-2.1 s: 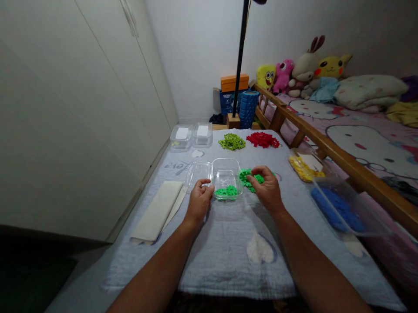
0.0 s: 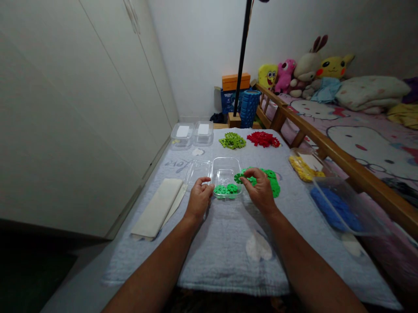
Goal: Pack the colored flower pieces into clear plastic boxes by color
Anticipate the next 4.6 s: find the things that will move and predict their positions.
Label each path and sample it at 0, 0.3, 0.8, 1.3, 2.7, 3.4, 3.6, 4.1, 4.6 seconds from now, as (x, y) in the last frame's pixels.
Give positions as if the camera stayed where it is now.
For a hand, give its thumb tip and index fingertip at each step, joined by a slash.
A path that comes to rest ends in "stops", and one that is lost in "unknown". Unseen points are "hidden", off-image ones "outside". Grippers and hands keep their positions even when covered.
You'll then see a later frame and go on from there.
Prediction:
green flower piece: (238, 178) (232, 186) (232, 186) (232, 186) hidden hidden hidden hidden hidden
green flower piece: hidden hidden (246, 175) (247, 174) (229, 182) (229, 182) hidden hidden hidden
green flower piece: hidden hidden hidden hidden (246, 177) (238, 176) (230, 179) stops
right hand: (243, 176)/(243, 176) (250, 174)/(245, 172) (245, 181)/(244, 176) (252, 172)/(249, 172) (245, 180)/(242, 179) (242, 174)/(240, 175) (234, 178)/(231, 180) (252, 173)/(247, 170) (246, 182)/(246, 182)

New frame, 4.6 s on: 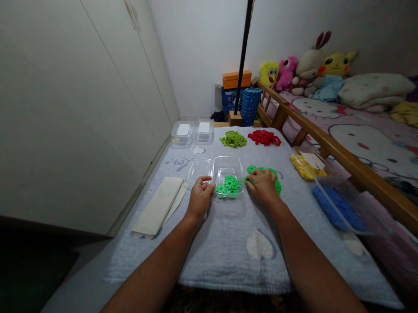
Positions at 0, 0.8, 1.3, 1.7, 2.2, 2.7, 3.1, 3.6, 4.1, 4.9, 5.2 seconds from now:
green flower piece: (246, 180) (234, 175) (231, 175) (231, 175) (231, 175) hidden hidden hidden hidden hidden hidden
green flower piece: hidden hidden (251, 170) (250, 172) (252, 168) (231, 175) (232, 175) hidden hidden hidden hidden
green flower piece: hidden hidden hidden hidden hidden hidden hidden (258, 190) (259, 188) (222, 178) (222, 178)
right hand: (247, 181)/(246, 181) (242, 174)/(238, 174) (260, 170)/(257, 164) (252, 176)/(248, 173) (254, 168)/(251, 168) (237, 175)/(233, 173) (257, 172)/(251, 170) (260, 189)/(260, 185) (259, 183)/(264, 184) (242, 173)/(240, 176) (260, 182)/(260, 182)

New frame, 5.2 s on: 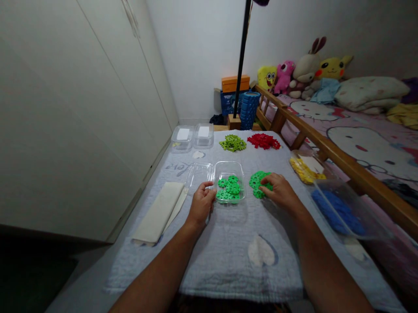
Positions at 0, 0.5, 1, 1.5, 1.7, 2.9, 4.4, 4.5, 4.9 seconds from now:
green flower piece: (259, 193) (257, 191) (241, 177) (233, 180) (233, 180) hidden hidden hidden hidden
green flower piece: hidden hidden hidden hidden hidden hidden (252, 183) (252, 180) (233, 179)
left hand: (217, 189)/(214, 185) (217, 189)/(214, 185) (217, 189)/(214, 186) (217, 189)/(214, 186) (217, 189)/(214, 186) (220, 190)/(214, 193) stops
right hand: (260, 186)/(260, 186) (259, 193)/(257, 188) (246, 178)/(247, 180) (242, 176)/(240, 177) (268, 171)/(266, 170) (237, 177)/(235, 179) (254, 180)/(252, 180) (254, 176)/(252, 177) (239, 176)/(237, 175)

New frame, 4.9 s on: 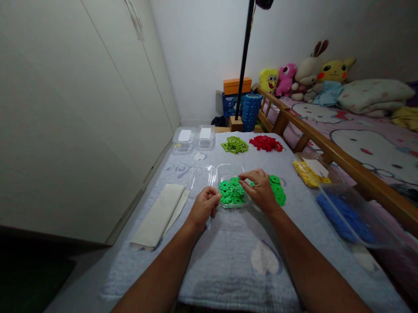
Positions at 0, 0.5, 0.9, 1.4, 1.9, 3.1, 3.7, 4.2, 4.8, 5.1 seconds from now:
green flower piece: hidden (255, 184) (255, 184) (240, 174) (235, 180) hidden hidden hidden hidden hidden
green flower piece: hidden hidden hidden hidden hidden (262, 177) (232, 172) (226, 181) hidden hidden
left hand: (222, 194)/(217, 196) (223, 194)/(217, 197) (223, 194)/(217, 197) (223, 195)/(217, 197) (223, 195)/(217, 197) (222, 195)/(217, 190) stops
right hand: (242, 179)/(239, 178) (260, 180)/(257, 174) (257, 181)/(255, 180) (246, 174)/(242, 175) (241, 175)/(237, 176) (264, 176)/(263, 175) (238, 172)/(235, 173) (274, 176)/(270, 173) (277, 182)/(272, 179) (280, 173)/(275, 173)

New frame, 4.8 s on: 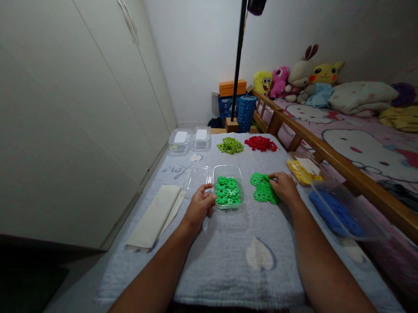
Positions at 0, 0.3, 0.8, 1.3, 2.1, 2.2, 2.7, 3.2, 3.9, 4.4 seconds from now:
green flower piece: (267, 177) (269, 170) (233, 178) (231, 181) hidden hidden hidden hidden hidden hidden
green flower piece: hidden hidden hidden hidden (244, 175) (238, 180) (232, 181) hidden hidden hidden
right hand: (272, 180)/(267, 177) (273, 172)/(269, 171) (238, 177)/(235, 178) (265, 171)/(262, 169) (250, 175)/(248, 178) (243, 179)/(241, 181) (246, 182)/(242, 182) (258, 177)/(257, 174) (260, 175)/(257, 174) (257, 181)/(257, 177)

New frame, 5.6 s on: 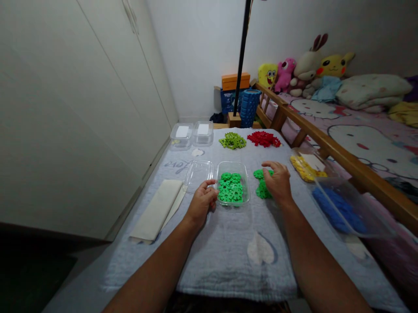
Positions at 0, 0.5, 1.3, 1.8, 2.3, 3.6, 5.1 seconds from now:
green flower piece: (258, 174) (257, 175) (236, 191) (236, 193) hidden hidden hidden
green flower piece: hidden hidden hidden (260, 192) (259, 189) (240, 196) hidden
green flower piece: hidden hidden hidden hidden hidden (265, 192) (237, 194)
right hand: (264, 170)/(259, 166) (257, 176)/(257, 174) (240, 183)/(237, 185) (262, 192)/(259, 185) (260, 186)/(262, 188) (264, 191)/(264, 188) (260, 170)/(257, 167)

